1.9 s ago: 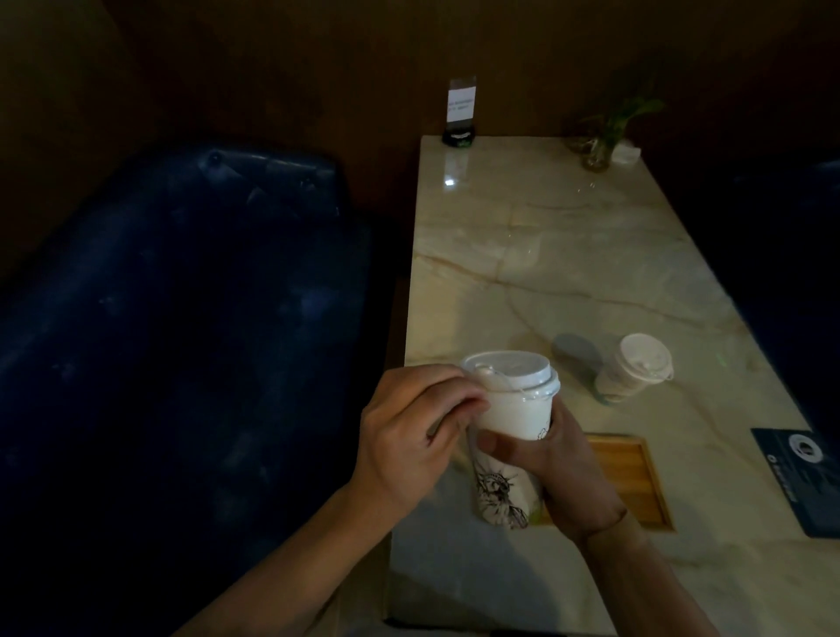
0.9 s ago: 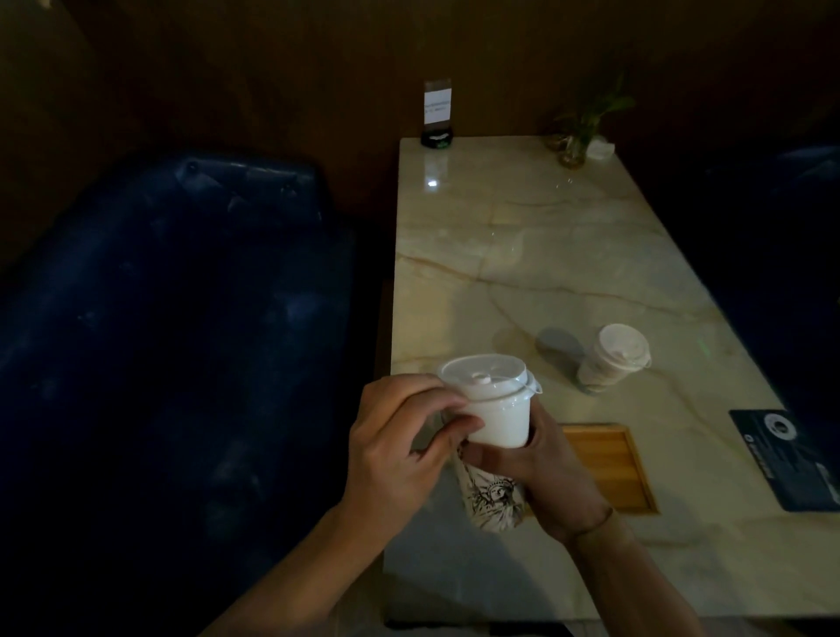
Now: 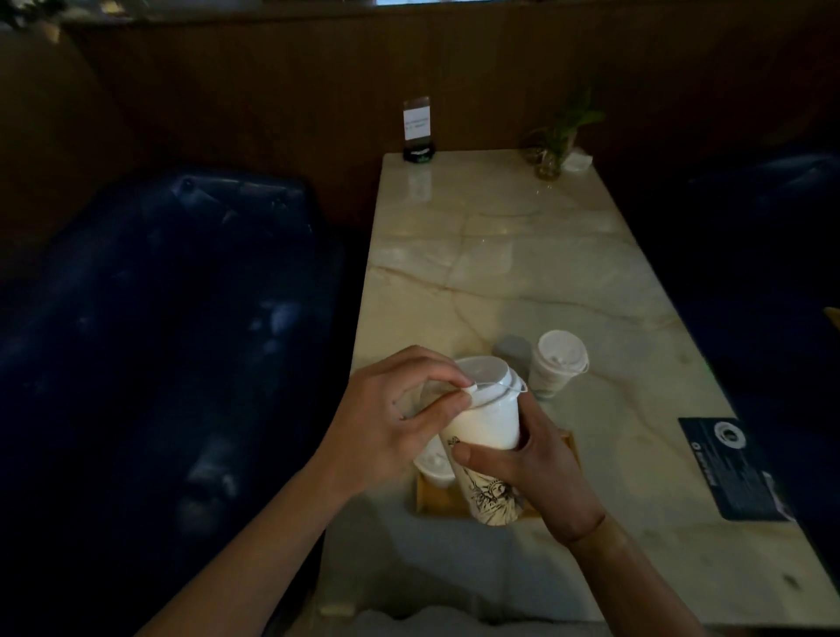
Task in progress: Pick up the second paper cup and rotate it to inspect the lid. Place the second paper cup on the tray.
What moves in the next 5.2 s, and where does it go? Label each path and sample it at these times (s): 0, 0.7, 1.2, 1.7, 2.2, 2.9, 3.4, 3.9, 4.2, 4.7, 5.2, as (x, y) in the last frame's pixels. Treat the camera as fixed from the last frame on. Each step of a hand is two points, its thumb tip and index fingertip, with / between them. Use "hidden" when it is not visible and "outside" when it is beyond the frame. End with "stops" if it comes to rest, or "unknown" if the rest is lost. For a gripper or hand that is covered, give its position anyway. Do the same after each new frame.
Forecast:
white printed paper cup with lid: (484, 431) (574, 481) (599, 464) (585, 445) (553, 454) (548, 473) (525, 454) (518, 451) stops
left hand: (464, 395)/(466, 383) (550, 433)/(544, 427) (568, 414)/(569, 408) (561, 410)/(561, 392) (541, 468)/(508, 415) (546, 501)/(517, 464) (533, 513)/(489, 453) (529, 510)/(482, 450) (525, 512)/(483, 449) (518, 511)/(476, 451) (518, 524)/(504, 494)
right hand: (458, 460)/(475, 384) (549, 502)/(534, 432) (575, 478)/(555, 417) (566, 465)/(552, 409) (551, 502)/(540, 436) (540, 514)/(546, 451) (514, 491)/(520, 437) (513, 488)/(519, 437) (509, 486)/(517, 432) (504, 486)/(514, 429) (542, 492)/(541, 456)

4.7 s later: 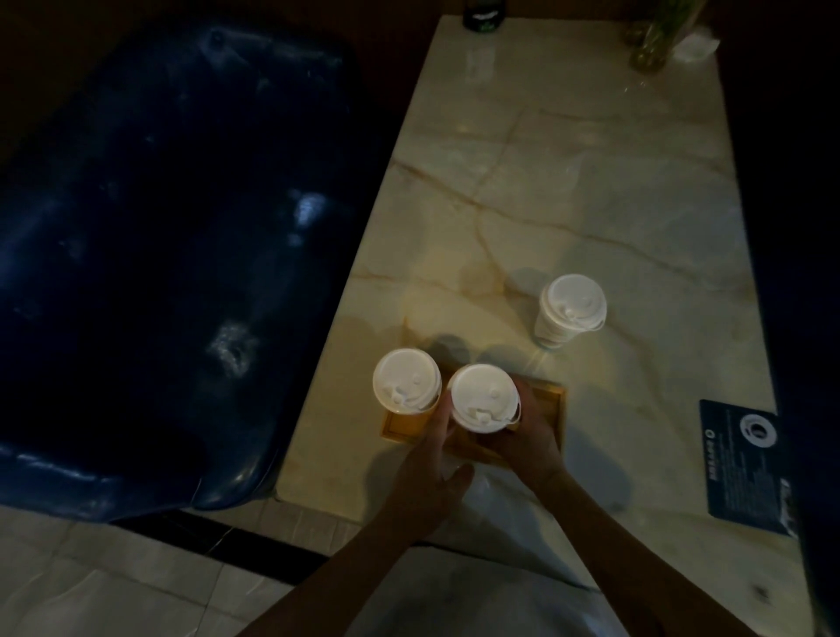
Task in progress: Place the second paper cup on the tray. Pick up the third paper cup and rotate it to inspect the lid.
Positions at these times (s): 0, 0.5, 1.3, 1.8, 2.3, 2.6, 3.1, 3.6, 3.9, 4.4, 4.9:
white lidded paper cup with blue base: (570, 310) (570, 310) (573, 309) (567, 312) (582, 301) (591, 309) (578, 366) (570, 399) (581, 409) (609, 408) (576, 385)
left hand: (471, 463)/(443, 395) (454, 482)/(452, 448) (553, 332)/(572, 302) (557, 320)/(569, 307) (573, 296)/(586, 283) (595, 280)/(606, 264) (576, 314)/(580, 294) (566, 351)/(566, 340) (581, 363)/(579, 348) (591, 356)/(585, 337) (568, 339)/(565, 329)
right hand: (467, 434)/(494, 379) (503, 450)/(515, 413) (568, 381)/(606, 336) (545, 344)/(573, 309) (560, 321)/(592, 290) (573, 323)/(610, 285) (561, 365)/(598, 326) (540, 397)/(587, 360) (562, 410)/(596, 370) (598, 416)/(604, 373) (565, 393)/(596, 340)

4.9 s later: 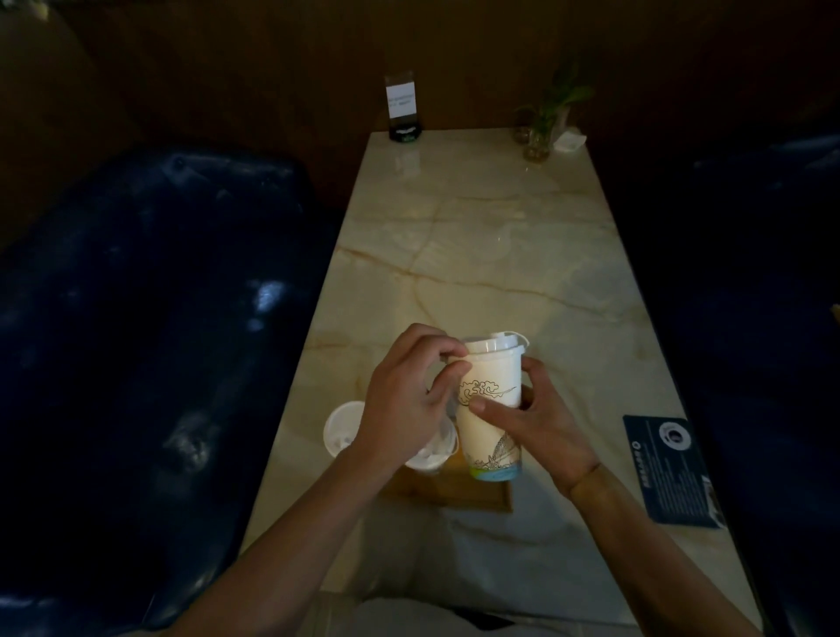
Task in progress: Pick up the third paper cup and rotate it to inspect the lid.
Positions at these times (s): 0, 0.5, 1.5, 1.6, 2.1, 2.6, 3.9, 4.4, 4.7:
white lidded paper cup with blue base: (491, 406) (508, 389) (499, 406) (501, 400) (511, 409) (511, 416) (516, 402) (525, 395) (526, 412)
left hand: (463, 362)/(459, 355) (482, 355)/(472, 344) (468, 358)/(466, 351) (477, 363)/(475, 355) (487, 375)/(478, 366) (472, 376)/(467, 367) (492, 370)/(482, 358) (514, 379)/(501, 359) (507, 387)/(495, 366)
right hand: (471, 408)/(496, 365) (474, 390)/(509, 356) (468, 408)/(497, 366) (457, 408)/(498, 366) (471, 409)/(509, 372) (470, 423)/(506, 373) (463, 407)/(533, 344) (479, 398)/(533, 349) (485, 413)/(515, 361)

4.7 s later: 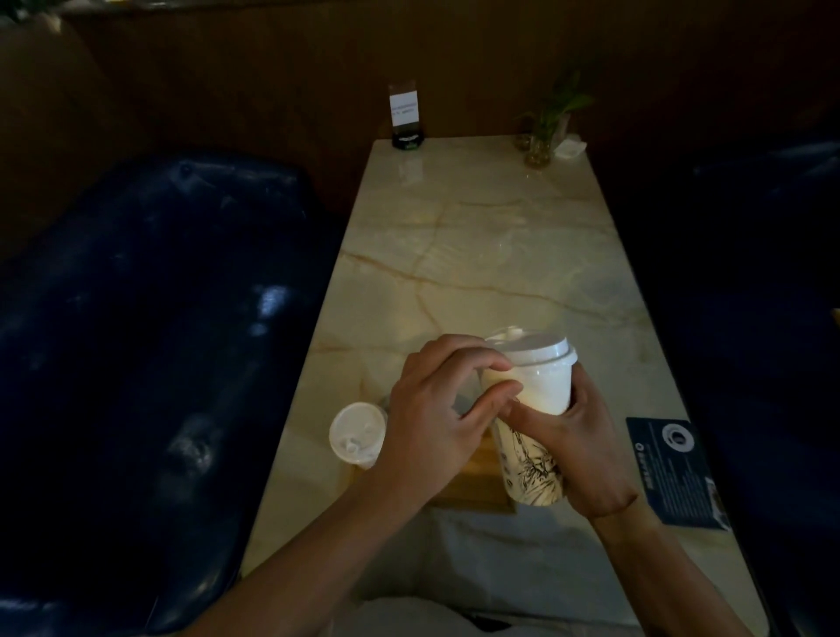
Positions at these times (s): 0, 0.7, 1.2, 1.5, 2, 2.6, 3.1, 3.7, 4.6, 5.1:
white lidded paper cup with blue base: (532, 408) (523, 395) (525, 401) (514, 383) (515, 392) (505, 392) (520, 393) (499, 387) (511, 398) (501, 389)
left hand: (513, 383)/(501, 363) (514, 374)/(499, 358) (498, 375)/(483, 360) (494, 362)/(481, 350) (503, 367)/(486, 351) (495, 372)/(485, 359) (491, 376)/(487, 356) (491, 358)/(487, 348) (489, 376)/(480, 358) (484, 368)/(485, 355)
right hand: (491, 409)/(519, 360) (477, 405)/(538, 344) (482, 416)/(520, 350) (474, 402)/(522, 334) (473, 395)/(506, 352) (460, 408)/(509, 345) (472, 402)/(514, 346) (453, 395)/(509, 341) (479, 409)/(503, 355) (458, 414)/(499, 349)

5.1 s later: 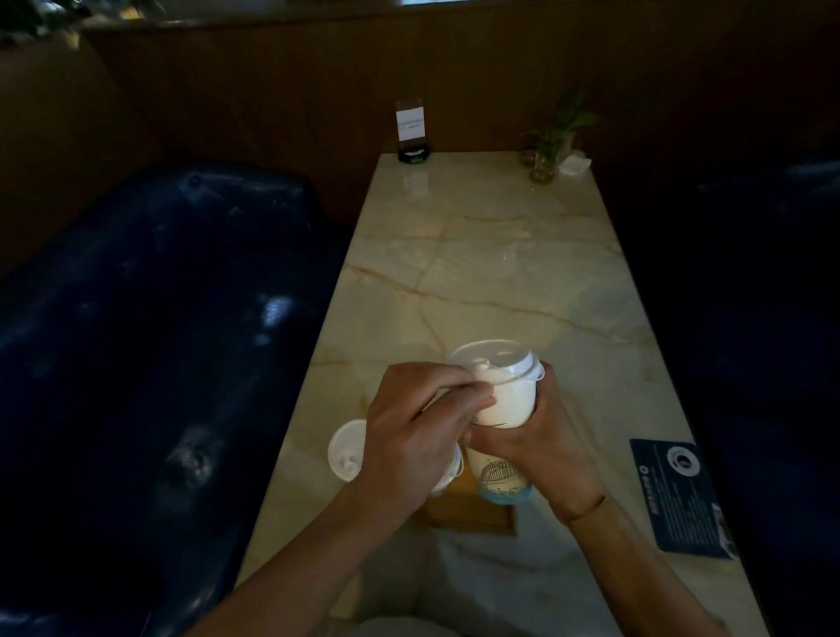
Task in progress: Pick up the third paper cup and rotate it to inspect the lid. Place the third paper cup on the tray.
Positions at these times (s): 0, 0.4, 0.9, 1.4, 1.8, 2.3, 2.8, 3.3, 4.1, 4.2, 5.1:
white lidded paper cup with blue base: (501, 414) (513, 420) (506, 434) (508, 444) (510, 458) (516, 452) (530, 449) (523, 452) (505, 479) (503, 479) (496, 466)
left hand: (484, 393)/(485, 380) (500, 406)/(486, 385) (476, 392)/(465, 393) (484, 399)/(496, 387) (488, 410)/(496, 403) (491, 407)/(501, 400) (507, 420)/(501, 379) (508, 473)/(493, 423) (492, 540)/(498, 493) (492, 544)/(496, 495) (484, 535)/(491, 479)
right hand: (457, 438)/(500, 371) (475, 435)/(503, 372) (462, 446)/(499, 390) (472, 456)/(501, 399) (478, 474)/(501, 416) (484, 467)/(510, 405) (496, 465)/(525, 407) (509, 505)/(528, 429) (483, 519)/(515, 455) (481, 520)/(512, 454) (482, 498)/(504, 445)

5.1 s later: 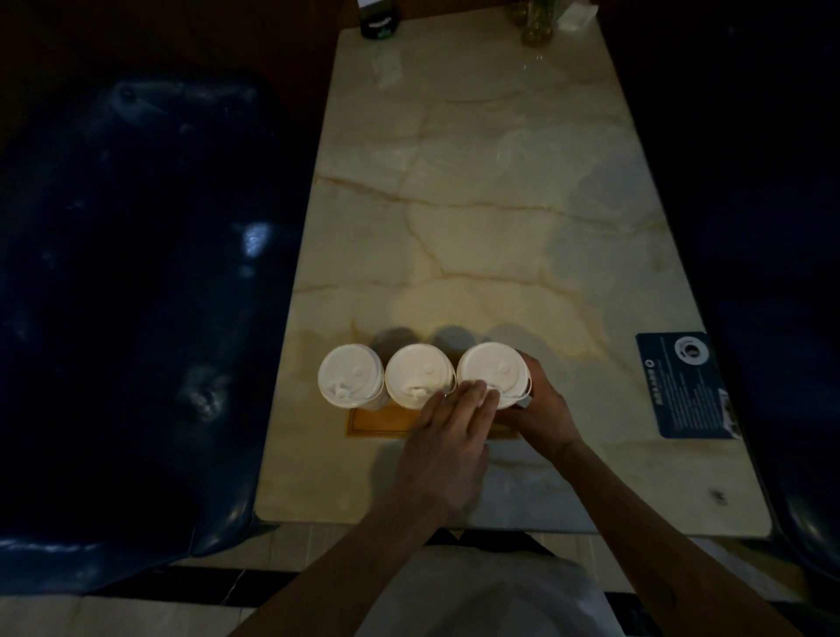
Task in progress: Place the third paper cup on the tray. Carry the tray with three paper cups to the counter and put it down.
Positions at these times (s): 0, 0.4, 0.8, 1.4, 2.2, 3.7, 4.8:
white printed paper cup with lid: (420, 377) (420, 377) (420, 377) (420, 377) (420, 377) (393, 383) (332, 506)
white lidded paper cup with blue base: (495, 377) (497, 381) (495, 379) (495, 379) (495, 379) (471, 386) (420, 466)
white paper cup with lid: (353, 377) (353, 377) (353, 377) (353, 377) (353, 377) (318, 385) (240, 559)
rectangular wooden tray: (407, 416) (407, 416) (407, 416) (407, 416) (370, 422) (280, 463) outside
left hand: (485, 445)/(489, 392) (486, 448)/(491, 397) (484, 444)/(490, 395) (440, 475)/(444, 453) (351, 415)/(346, 412) (312, 420)/(314, 424) (259, 625)/(269, 620)
right hand: (481, 411)/(501, 356) (485, 414)/(504, 359) (484, 410)/(502, 358) (521, 430)/(530, 394) (509, 421)/(527, 419) (487, 424)/(492, 414) (461, 479)/(452, 460)

